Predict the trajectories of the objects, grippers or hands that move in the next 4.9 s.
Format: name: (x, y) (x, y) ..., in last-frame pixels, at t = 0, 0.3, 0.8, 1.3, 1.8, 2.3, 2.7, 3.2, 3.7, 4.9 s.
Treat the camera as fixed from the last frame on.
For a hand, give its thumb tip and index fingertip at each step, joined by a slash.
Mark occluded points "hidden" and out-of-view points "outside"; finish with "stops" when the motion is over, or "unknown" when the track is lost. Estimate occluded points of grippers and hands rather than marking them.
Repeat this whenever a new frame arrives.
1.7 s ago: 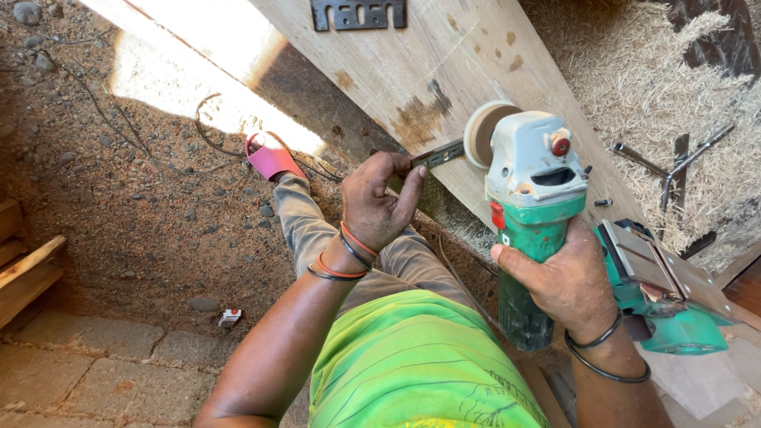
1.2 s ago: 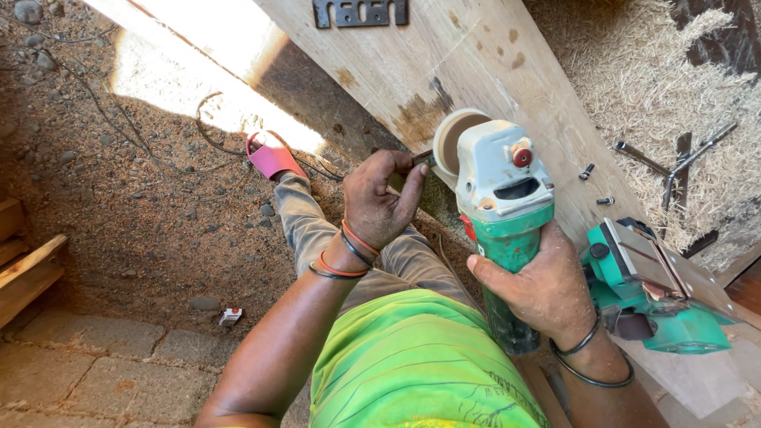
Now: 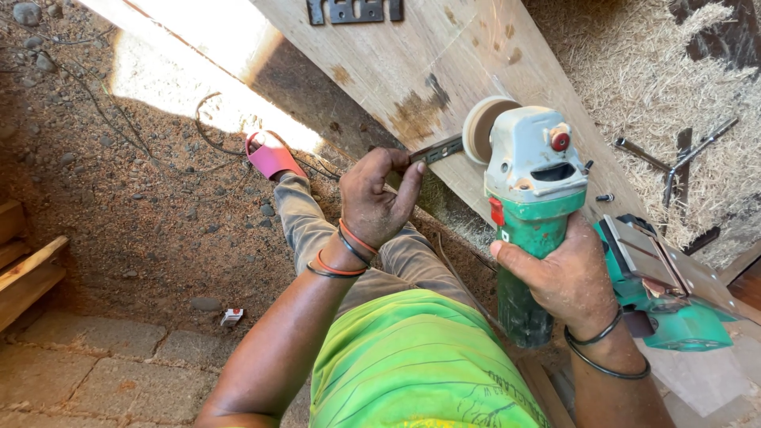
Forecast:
green and white angle grinder: (534, 214) (548, 208) (547, 209) (524, 217) (504, 225) (515, 220) (526, 218) (537, 214) (548, 211) (551, 212)
slotted silver planer blade: (440, 150) (443, 148) (444, 149) (437, 153) (421, 155) (432, 154) (438, 152) (441, 151) stops
right hand: (497, 247)/(523, 191) (508, 241)/(527, 193) (507, 242)/(529, 192) (487, 252)/(515, 196) (469, 260)/(501, 200) (480, 254)/(510, 200) (489, 252)/(519, 195) (501, 248)/(529, 191) (509, 245)/(533, 194) (510, 245)/(531, 196)

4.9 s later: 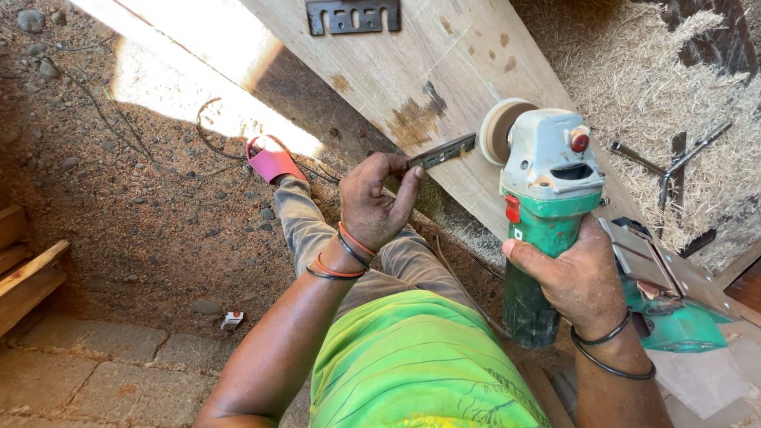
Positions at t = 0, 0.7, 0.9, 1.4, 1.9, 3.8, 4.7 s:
green and white angle grinder: (549, 213) (517, 224) (505, 228) (508, 225) (520, 221) (572, 211) (580, 207)
slotted silver planer blade: (442, 152) (433, 155) (424, 158) (426, 157) (433, 154) hidden outside
left hand: (418, 170)/(403, 169) (418, 168)/(404, 167) (417, 167)/(404, 166) (417, 168)/(404, 165) (416, 167)/(403, 165) outside outside
right hand: (508, 246)/(530, 197) (480, 257)/(508, 202) (472, 262)/(503, 204) (473, 259)/(504, 200) (482, 255)/(511, 200) (539, 238)/(559, 192) (546, 231)/(559, 192)

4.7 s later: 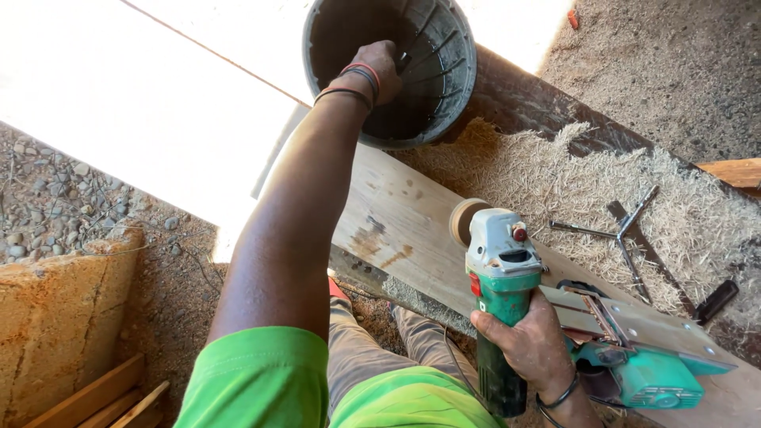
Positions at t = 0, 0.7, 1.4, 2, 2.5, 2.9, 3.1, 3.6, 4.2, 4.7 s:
green and white angle grinder: (505, 289) (520, 283) (522, 289) (514, 295) (511, 295) (508, 299) (510, 297) (507, 299) (511, 301) (505, 309)
slotted silver planer blade: (402, 61) (411, 57) (352, 299) (374, 354) (378, 358) (374, 358) (366, 363) (367, 366) (371, 287) (384, 272)
left hand: (393, 81)/(396, 61) (413, 80)/(413, 61) (345, 301)/(356, 288) (362, 359)/(369, 339) (365, 362)/(377, 344) (361, 359)/(368, 344) (353, 361)/(360, 349) (353, 368)/(362, 356) (365, 296)/(368, 285) (376, 274)/(382, 268)
right hand: (475, 314)/(492, 278) (490, 311)/(510, 269) (494, 319)/(513, 287) (483, 327)/(497, 291) (480, 329)/(490, 301) (477, 332)/(490, 295) (479, 332)/(491, 298) (477, 334)/(490, 298) (482, 336)/(495, 302) (475, 341)/(488, 303)

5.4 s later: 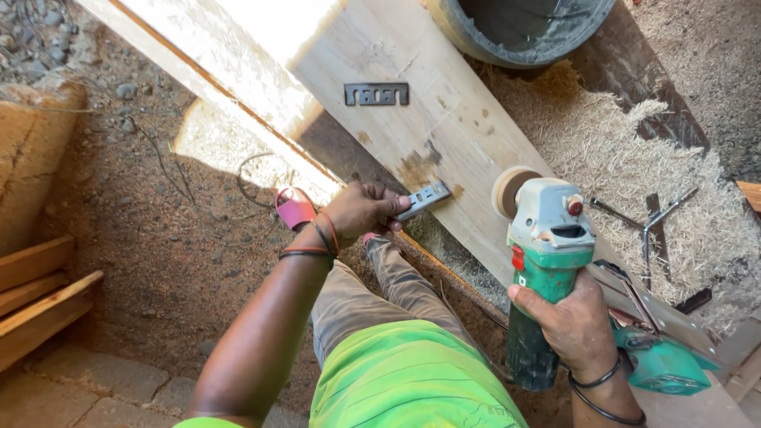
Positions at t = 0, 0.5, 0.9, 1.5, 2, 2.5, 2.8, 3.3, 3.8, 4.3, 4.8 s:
green and white angle grinder: (551, 264) (526, 258) (523, 255) (518, 253) (513, 254) (500, 259) (494, 262) (494, 261) (499, 260) (504, 257) (512, 255)
right hand: (515, 291)/(533, 254) (494, 287)/(518, 241) (491, 285)/(522, 236) (488, 285)/(514, 240) (484, 286)/(509, 239) (469, 292)/(494, 244) (465, 294)/(493, 245) (464, 294)/(494, 243) (467, 293)/(494, 242) (472, 288)/(496, 240) (480, 286)/(508, 238)

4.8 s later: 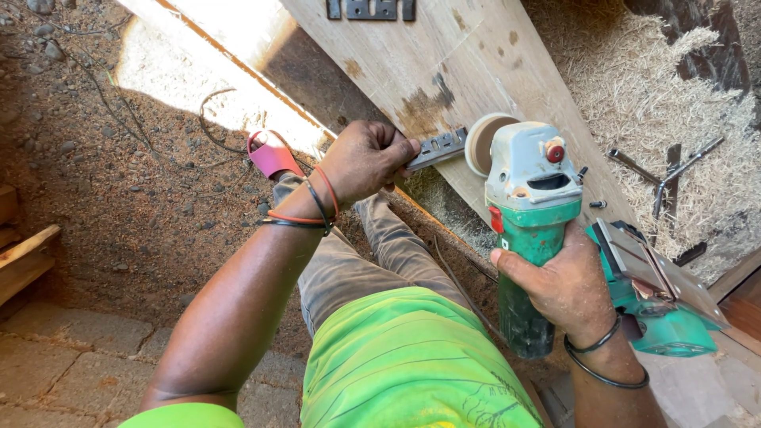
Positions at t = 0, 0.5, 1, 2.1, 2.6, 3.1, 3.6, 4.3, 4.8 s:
green and white angle grinder: (534, 220) (546, 218) (541, 218) (540, 217) (545, 215) (537, 216) (518, 224) (501, 232) (510, 228)
right hand: (496, 254)/(529, 199) (507, 253)/(540, 196) (502, 253)/(533, 199) (502, 252)/(533, 195) (506, 251)/(535, 194) (499, 252)/(529, 196) (482, 261)/(508, 207) (468, 266)/(500, 206) (476, 265)/(508, 208)

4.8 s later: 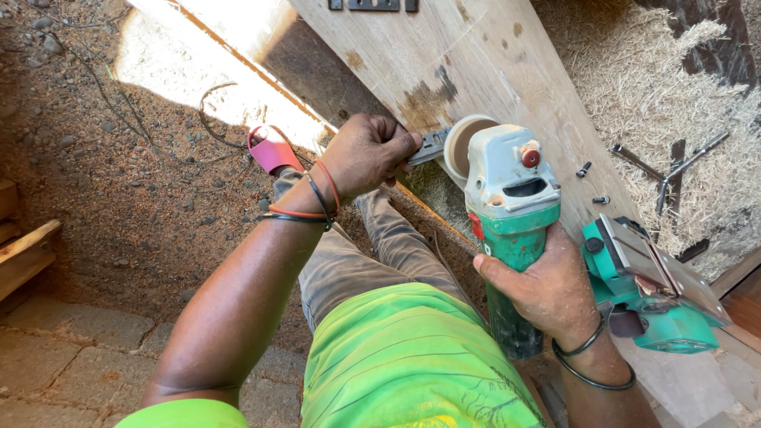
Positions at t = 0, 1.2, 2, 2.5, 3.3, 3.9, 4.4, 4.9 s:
green and white angle grinder: (514, 225) (548, 214) (544, 212) (544, 213) (504, 228) (507, 229) (521, 223) (531, 219)
right hand: (479, 262)/(512, 204) (508, 250)/(537, 196) (504, 248)/(533, 192) (505, 249)/(533, 193) (471, 264)/(504, 202) (474, 264)/(507, 205) (485, 260)/(510, 204) (493, 255)/(519, 202)

